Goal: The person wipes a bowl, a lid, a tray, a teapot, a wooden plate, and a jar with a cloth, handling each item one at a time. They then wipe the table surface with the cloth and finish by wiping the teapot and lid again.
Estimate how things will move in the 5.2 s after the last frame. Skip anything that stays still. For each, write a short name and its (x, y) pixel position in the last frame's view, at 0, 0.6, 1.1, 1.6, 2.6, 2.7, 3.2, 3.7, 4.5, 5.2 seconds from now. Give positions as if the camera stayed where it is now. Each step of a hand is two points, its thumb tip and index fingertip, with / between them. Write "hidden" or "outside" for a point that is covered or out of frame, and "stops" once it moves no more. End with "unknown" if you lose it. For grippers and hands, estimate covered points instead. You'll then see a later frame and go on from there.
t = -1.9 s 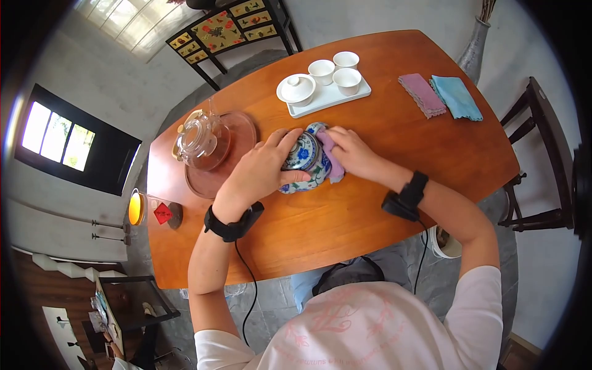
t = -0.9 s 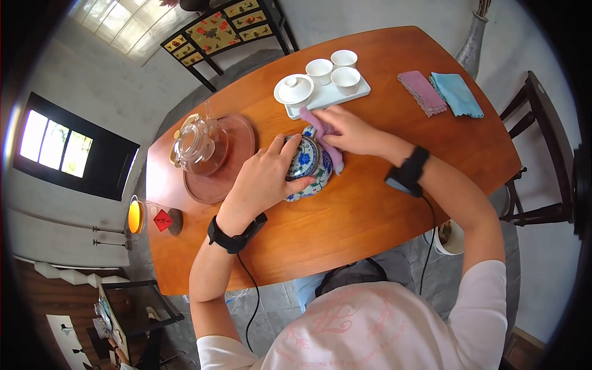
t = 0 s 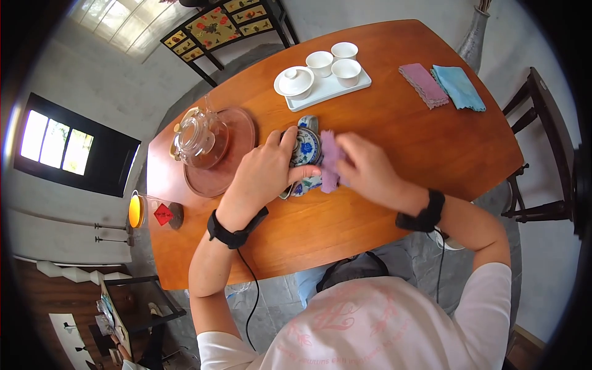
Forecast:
blue and white porcelain teapot: (304, 159) (300, 158) (303, 161) (304, 161) (303, 162) (304, 161) (305, 162) (305, 161) (325, 157) (318, 152)
purple cloth: (329, 161) (322, 186) (357, 196) (339, 174) (337, 181) (336, 179) (333, 184) (322, 192) (361, 178) (373, 175)
left hand: (317, 176)/(293, 129) (293, 171)/(310, 134) (310, 165)/(287, 132) (314, 184)/(309, 135) (315, 184)/(310, 138) (315, 183)/(311, 138) (320, 187)/(310, 137) (318, 180)/(305, 137) (333, 178)/(318, 126) (322, 171)/(313, 124)
right hand: (337, 166)/(336, 154) (330, 178)/(326, 164) (350, 173)/(339, 163) (326, 148)/(325, 139) (340, 171)/(336, 158) (339, 170)/(335, 156) (338, 172)/(335, 158) (334, 182)/(331, 168) (337, 117)/(306, 125) (378, 134)/(352, 144)

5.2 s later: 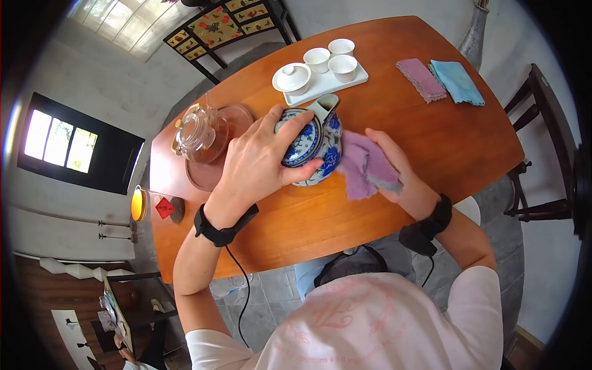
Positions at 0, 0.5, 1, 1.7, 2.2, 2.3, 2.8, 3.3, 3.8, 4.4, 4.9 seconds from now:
blue and white porcelain teapot: (310, 143) (314, 147) (300, 153) (305, 155) (307, 152) (308, 152) (306, 148) (333, 135) (388, 78) (388, 58) (381, 56)
purple cloth: (367, 166) (379, 151) (370, 173) (319, 202) (358, 147) (343, 147) (350, 154) (366, 193) (448, 152) (465, 158) (460, 160)
left hand: (314, 162)/(305, 116) (328, 161)/(313, 123) (293, 163)/(270, 130) (287, 184)/(300, 180) (301, 175)/(302, 176) (302, 174)/(301, 177) (291, 171)/(290, 181) (303, 157)/(298, 165) (383, 90)/(378, 98) (393, 67)/(383, 73) (368, 95)/(356, 94)
right hand: (372, 127)/(347, 136) (390, 124)/(370, 127) (377, 153)/(358, 146) (329, 227)/(314, 216) (356, 140)/(346, 129) (344, 131)/(336, 118) (351, 122)/(331, 119) (366, 137)/(335, 147) (464, 132)/(440, 127) (482, 141)/(459, 137) (475, 140)/(452, 138)

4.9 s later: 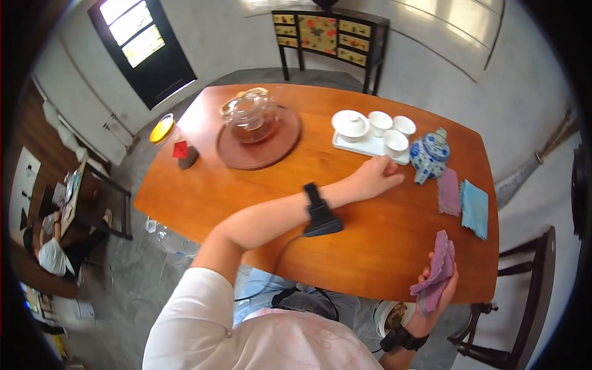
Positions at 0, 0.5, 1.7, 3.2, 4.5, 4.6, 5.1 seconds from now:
purple cloth: (436, 272) (382, 247) (358, 243) (408, 267) (340, 216) (318, 215) (365, 203)
glass teapot with wooden handle: (251, 116) (251, 118) (253, 133) (343, 214) (337, 214) (348, 210) (343, 207)
round wooden plate: (259, 137) (257, 138) (259, 153) stops
left hand: (399, 179)/(391, 171) (257, 169)/(256, 166) (224, 105)/(224, 109) (354, 189)/(353, 182) (341, 187)/(336, 182) (341, 187)/(336, 183) (332, 206)/(331, 200)
right hand: (458, 263)/(441, 251) (411, 233)/(385, 225) (384, 225)/(358, 220) (433, 260)/(412, 247) (337, 238)/(334, 227) (327, 237)/(318, 225) (356, 186)/(353, 183)

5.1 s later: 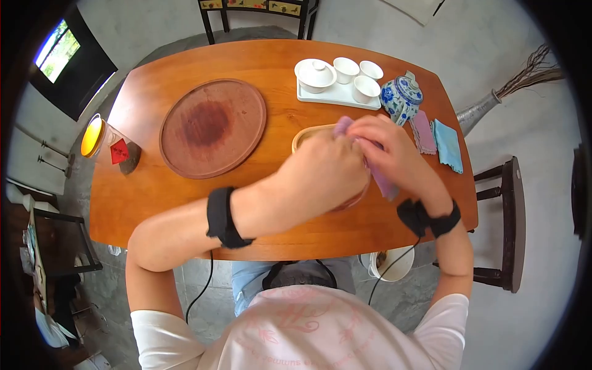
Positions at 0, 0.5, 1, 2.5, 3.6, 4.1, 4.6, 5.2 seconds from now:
purple cloth: (372, 160) (360, 152) (333, 191) (366, 190) (385, 187) (346, 206) (362, 237) (341, 165)
glass teapot with wooden handle: (333, 166) (327, 161) (337, 172) (332, 168) (325, 169) (315, 169) (314, 174) (300, 166)
left hand: (338, 171)/(336, 165) (339, 177)/(332, 175) (341, 155)/(336, 154) (350, 163)/(346, 150) (342, 163)/(339, 151) (339, 149)/(342, 134) (345, 148)/(361, 151) (311, 158)/(324, 146)
right hand: (359, 143)/(352, 140) (364, 161)/(353, 150) (342, 213)/(337, 196) (363, 208)/(364, 193) (391, 187)/(394, 166) (338, 222)/(346, 219) (357, 222)/(360, 208) (343, 195)/(337, 176)

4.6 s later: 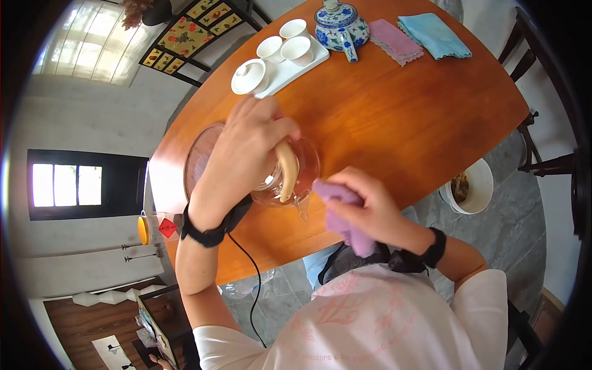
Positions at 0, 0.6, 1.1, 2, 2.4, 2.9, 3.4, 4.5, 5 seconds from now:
purple cloth: (346, 214) (292, 151) (287, 134) (284, 138) (283, 137) (279, 147) (316, 193) (308, 139) (292, 166)
glass teapot with wooden handle: (285, 169) (265, 171) (266, 167) (256, 173) (247, 179) (249, 180) (251, 180) (262, 147) (257, 145)
left hand: (271, 141)/(288, 131) (249, 170)/(248, 156) (248, 170)/(248, 157) (242, 172)/(241, 159) (242, 175)/(239, 164) (242, 175)/(238, 167) (242, 174)/(239, 166) (240, 116)/(234, 106) (243, 116)/(236, 110)
right hand: (331, 201)/(327, 184) (314, 176)/(293, 165) (268, 126)/(257, 130) (270, 131)/(257, 130) (256, 121)/(253, 139) (274, 137)/(258, 127) (321, 178)/(309, 156) (309, 138)/(301, 118) (270, 192)/(257, 174)

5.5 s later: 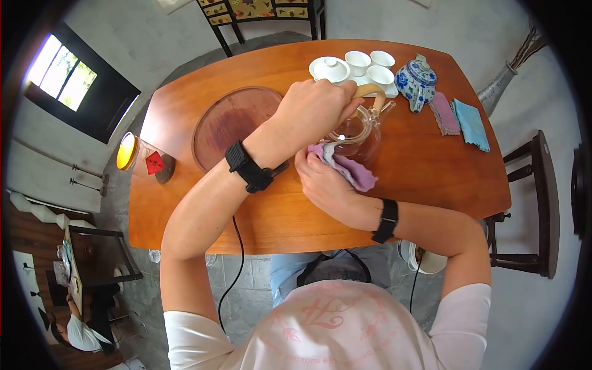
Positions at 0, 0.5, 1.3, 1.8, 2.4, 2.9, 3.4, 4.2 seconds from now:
purple cloth: (344, 166) (396, 160) (406, 123) (330, 166) (345, 154) (351, 183) (429, 203) (467, 181)
glass teapot with wooden handle: (348, 130) (350, 136) (386, 99) (355, 90) (366, 93) (355, 102) (382, 134) (446, 132)
left hand: (358, 102)/(345, 94) (359, 105)/(346, 96) (406, 23)/(394, 38) (357, 2)/(349, 18) (380, 8)/(372, 26) (356, 23)/(351, 36) (396, 84)/(392, 94) (481, 120)/(474, 112)
right hand: (321, 176)/(318, 158) (383, 176)/(377, 167) (444, 119)/(415, 90) (397, 122)/(351, 104) (403, 96)/(372, 77) (403, 141)/(358, 131) (448, 178)/(438, 172) (472, 160)/(470, 149)

